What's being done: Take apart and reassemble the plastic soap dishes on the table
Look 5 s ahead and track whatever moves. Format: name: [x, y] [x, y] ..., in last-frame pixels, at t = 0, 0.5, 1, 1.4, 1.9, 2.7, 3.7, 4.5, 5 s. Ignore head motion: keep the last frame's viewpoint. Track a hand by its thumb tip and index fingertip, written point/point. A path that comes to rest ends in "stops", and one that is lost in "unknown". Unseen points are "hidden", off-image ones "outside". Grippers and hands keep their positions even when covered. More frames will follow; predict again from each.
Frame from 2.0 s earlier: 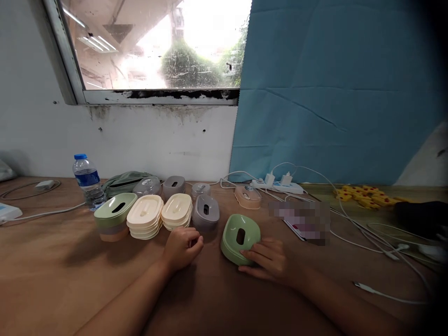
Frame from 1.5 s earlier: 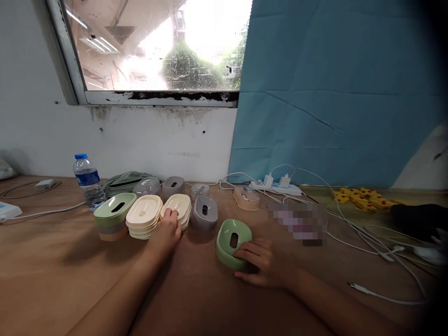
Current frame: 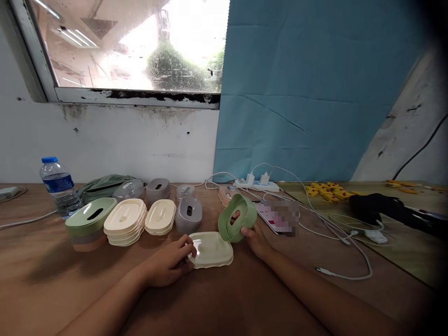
green slotted soap dish tray: [237, 218] [221, 235] [213, 246] [210, 244] [209, 241] [210, 246] [211, 254] [209, 252] [205, 250]
cream soap dish base: [209, 249] [200, 251] [186, 250] [205, 266] [204, 262] [208, 269] [212, 274] [211, 272] [204, 245]
left hand: [190, 266]/[197, 261] [193, 266]/[184, 223] [193, 264]/[187, 228] [192, 271]/[191, 230] [192, 269]/[196, 232] [195, 268]/[196, 238] [196, 283]/[207, 260] [201, 280]/[201, 259] [200, 284]/[202, 256]
right hand: [242, 226]/[235, 218] [228, 259]/[228, 220] [221, 268]/[218, 227] [217, 267]/[217, 227] [217, 262]/[219, 226] [223, 272]/[215, 227] [230, 280]/[211, 242] [200, 200]/[204, 192] [172, 189]/[187, 182]

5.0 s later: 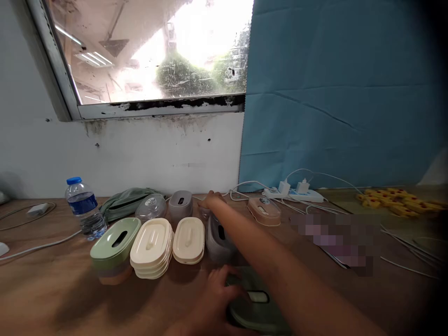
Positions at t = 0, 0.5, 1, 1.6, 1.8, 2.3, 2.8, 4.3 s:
green slotted soap dish tray: [256, 299] [267, 319] [279, 335] outside outside outside outside [282, 218]
cream soap dish base: [258, 297] outside outside outside outside outside outside hidden
clear lid with sticker: [205, 205] [232, 207] [281, 323] [273, 320] [273, 322] [273, 320] [273, 319] [286, 214]
left hand: outside/[253, 306] outside/[246, 290] outside/[229, 269] outside/[257, 304] outside/[260, 311] outside/[258, 307] outside/[260, 302] [221, 278]/[223, 264]
right hand: [196, 204]/[211, 195] [235, 227]/[231, 193] outside/[260, 287] outside/[260, 290] outside/[257, 290] outside/[256, 288] outside/[256, 288] [276, 229]/[292, 210]

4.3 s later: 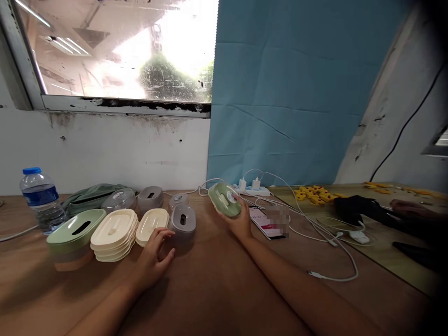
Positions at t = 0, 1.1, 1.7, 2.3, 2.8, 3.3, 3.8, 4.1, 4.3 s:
gray slotted soap dish tray: [183, 220] [183, 220] [183, 220] [183, 220] [183, 220] [182, 220] [184, 217] [204, 220] [214, 241]
left hand: [173, 248]/[176, 236] [169, 252]/[174, 253] [168, 251]/[174, 253] [168, 253]/[175, 252] [167, 252]/[173, 251] [166, 252]/[172, 252] [165, 252]/[172, 251] [166, 252]/[173, 252] [169, 254]/[176, 254]
right hand: [223, 211]/[234, 196] [217, 201]/[233, 188] [219, 203]/[234, 189] [219, 202]/[234, 187] [199, 225]/[197, 212] [181, 242]/[182, 223] [183, 241]/[184, 222] [199, 244]/[202, 227] [211, 264]/[213, 247]

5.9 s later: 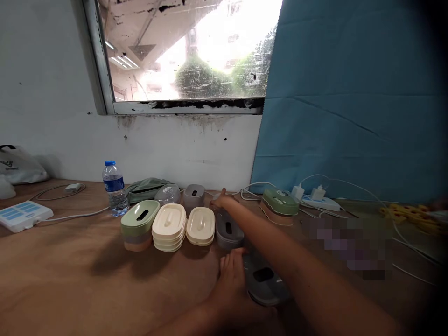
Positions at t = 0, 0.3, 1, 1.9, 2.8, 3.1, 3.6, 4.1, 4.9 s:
gray slotted soap dish tray: [265, 276] [267, 278] [286, 298] [287, 297] [282, 294] [282, 295] [281, 295] [281, 294] [278, 293]
clear lid with sticker: [216, 202] [226, 188] [297, 266] [291, 286] stops
left hand: [273, 314]/[251, 255] [270, 322]/[249, 255] [277, 335]/[261, 263] [276, 328]/[254, 258] [274, 327]/[248, 248] outside/[242, 250] [268, 327]/[263, 265] [261, 318]/[261, 265] [265, 326]/[258, 261]
right hand: [209, 199]/[220, 197] [214, 184]/[229, 180] [346, 319]/[296, 254] [326, 332]/[290, 264] [322, 328]/[292, 273] [321, 327]/[292, 274] outside/[286, 274] outside/[284, 278] outside/[282, 272]

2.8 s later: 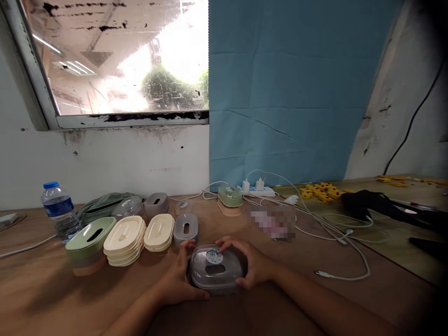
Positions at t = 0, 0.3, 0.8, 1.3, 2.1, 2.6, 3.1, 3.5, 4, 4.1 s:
gray slotted soap dish tray: [215, 273] [215, 273] [213, 273] [214, 272] [212, 272] [212, 269] [212, 268] [212, 269] [246, 227] [245, 226]
clear lid with sticker: [216, 263] [216, 263] [213, 264] [213, 264] [210, 263] [221, 232] [228, 231] stops
cream soap dish base: [159, 231] [159, 231] [159, 231] [159, 231] [159, 231] [159, 231] [159, 231] [158, 227] [207, 255] [219, 272]
left hand: [207, 300]/[194, 242] [198, 309]/[190, 245] [203, 302]/[203, 253] [200, 297]/[201, 254] [200, 302]/[200, 251] [198, 298]/[190, 238] [179, 251]/[179, 234] [165, 242]/[167, 238] [187, 277]/[186, 289] [193, 290]/[191, 300]
right hand: [238, 288]/[222, 253] [239, 288]/[223, 254] [235, 298]/[219, 255] [234, 298]/[217, 259] [232, 306]/[217, 255] [230, 252]/[228, 228] [228, 242]/[233, 226] [231, 282]/[220, 255] [262, 254]/[253, 226] [257, 249]/[251, 224]

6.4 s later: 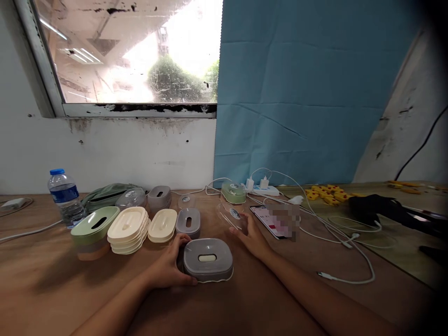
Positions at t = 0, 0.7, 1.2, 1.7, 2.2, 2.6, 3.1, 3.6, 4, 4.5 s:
gray slotted soap dish tray: [208, 259] [208, 262] [209, 263] [215, 262] [217, 209] [210, 204] [210, 200] stops
clear lid with sticker: [232, 217] [209, 253] [209, 254] [215, 254] [218, 204] [210, 200] stops
gray slotted soap dish tray: [188, 222] [188, 222] [188, 222] [188, 222] [188, 222] [188, 222] [188, 222] [188, 222] [187, 221] [197, 248]
left hand: [193, 286]/[192, 242] [194, 284]/[186, 235] [194, 284]/[200, 249] [196, 288]/[205, 253] [178, 242]/[175, 226] [179, 241]/[180, 232] [179, 252]/[183, 253] [179, 251]/[184, 252] [187, 252]/[195, 231] [194, 271]/[193, 254]
right hand: [233, 228]/[239, 214] [220, 280]/[212, 247] [223, 285]/[211, 249] [234, 285]/[217, 245] [216, 219]/[223, 201] [206, 214]/[214, 199] [209, 210]/[210, 200] [210, 208]/[210, 198] [194, 202]/[188, 199] [176, 204]/[179, 197]

